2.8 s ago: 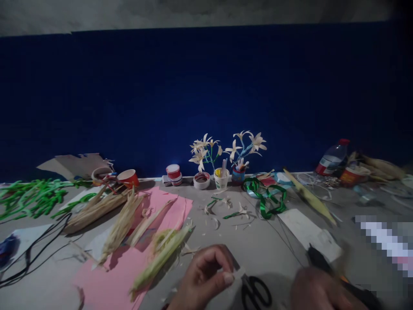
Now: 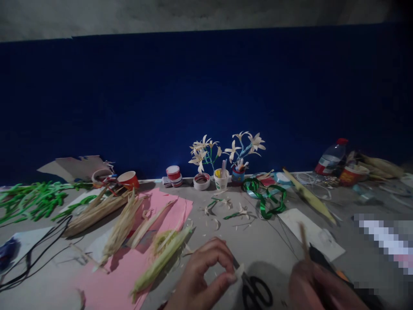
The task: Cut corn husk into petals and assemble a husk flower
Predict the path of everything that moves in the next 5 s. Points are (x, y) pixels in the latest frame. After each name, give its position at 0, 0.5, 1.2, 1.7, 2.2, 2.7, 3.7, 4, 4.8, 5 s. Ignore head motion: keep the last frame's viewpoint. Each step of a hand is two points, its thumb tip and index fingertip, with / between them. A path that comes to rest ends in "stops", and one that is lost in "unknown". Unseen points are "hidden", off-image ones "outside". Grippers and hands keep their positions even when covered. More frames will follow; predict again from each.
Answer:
small pale corn husk piece: (239, 270) (253, 273) (248, 260) (252, 261) (250, 263) (256, 263) (251, 261) (251, 262) stops
thin wooden stick: (307, 251) (247, 258) stops
left hand: (237, 277)/(233, 283) (253, 282)/(243, 281) (234, 261)/(246, 266) (219, 255)/(227, 252) (227, 256)/(237, 263) (227, 259)/(235, 267) (238, 264)/(249, 271) (236, 264)/(246, 276) (230, 265)/(238, 275) (232, 264)/(241, 275)
right hand: (282, 253)/(290, 299) (269, 267)/(257, 252) (258, 264)/(253, 272) (261, 263)/(264, 277) (260, 264)/(261, 278) (263, 263)/(267, 279) (262, 265)/(257, 272) (262, 267)/(258, 278) (270, 258)/(266, 263) (263, 267)/(257, 267)

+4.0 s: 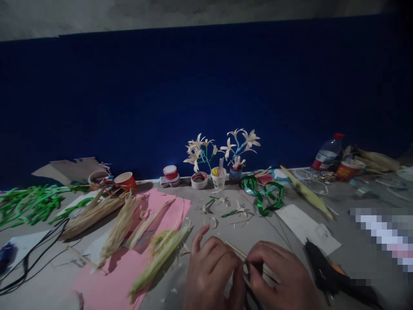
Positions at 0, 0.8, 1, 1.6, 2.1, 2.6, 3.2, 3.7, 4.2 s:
small pale corn husk piece: (247, 259) (248, 260) (248, 261) (244, 257) hidden hidden (256, 258) (250, 268) (248, 278)
left hand: (231, 261)/(241, 273) (225, 263)/(233, 273) (228, 262)/(236, 273) (224, 260)/(233, 269) (220, 261)/(226, 271) (228, 262)/(231, 275) (233, 266)/(231, 280) (247, 268)/(241, 277) (240, 277)/(238, 280)
right hand: (257, 264)/(253, 275) (265, 255)/(261, 260) (258, 263)/(252, 264) (254, 265)/(249, 267) (265, 254)/(262, 258) (245, 264)/(251, 272) (255, 247)/(261, 259) (250, 259)/(252, 269) (266, 260)/(270, 276)

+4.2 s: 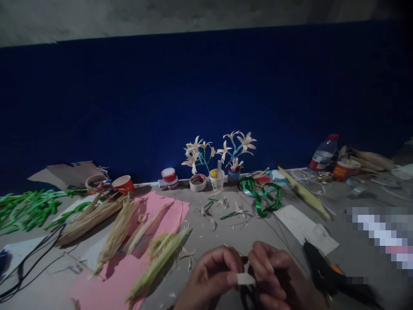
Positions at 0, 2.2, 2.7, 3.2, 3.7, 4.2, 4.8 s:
long pale corn husk strip: hidden hidden (171, 232) (198, 229) (251, 236) (255, 234) (263, 239)
left hand: (237, 278)/(235, 282) (130, 265)/(136, 261) (151, 251)/(151, 256) (175, 258)/(177, 263) (223, 266)/(225, 279) (226, 265)/(225, 279) (229, 263)/(228, 276)

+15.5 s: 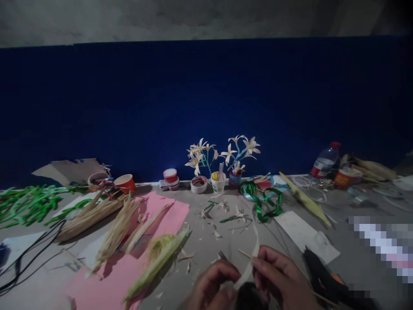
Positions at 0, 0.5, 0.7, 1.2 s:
long pale corn husk strip: (256, 248) (250, 249) (250, 253) (248, 257)
right hand: (249, 257)/(258, 275) (250, 258)/(250, 276) (248, 266)/(250, 280) (244, 268)/(252, 283)

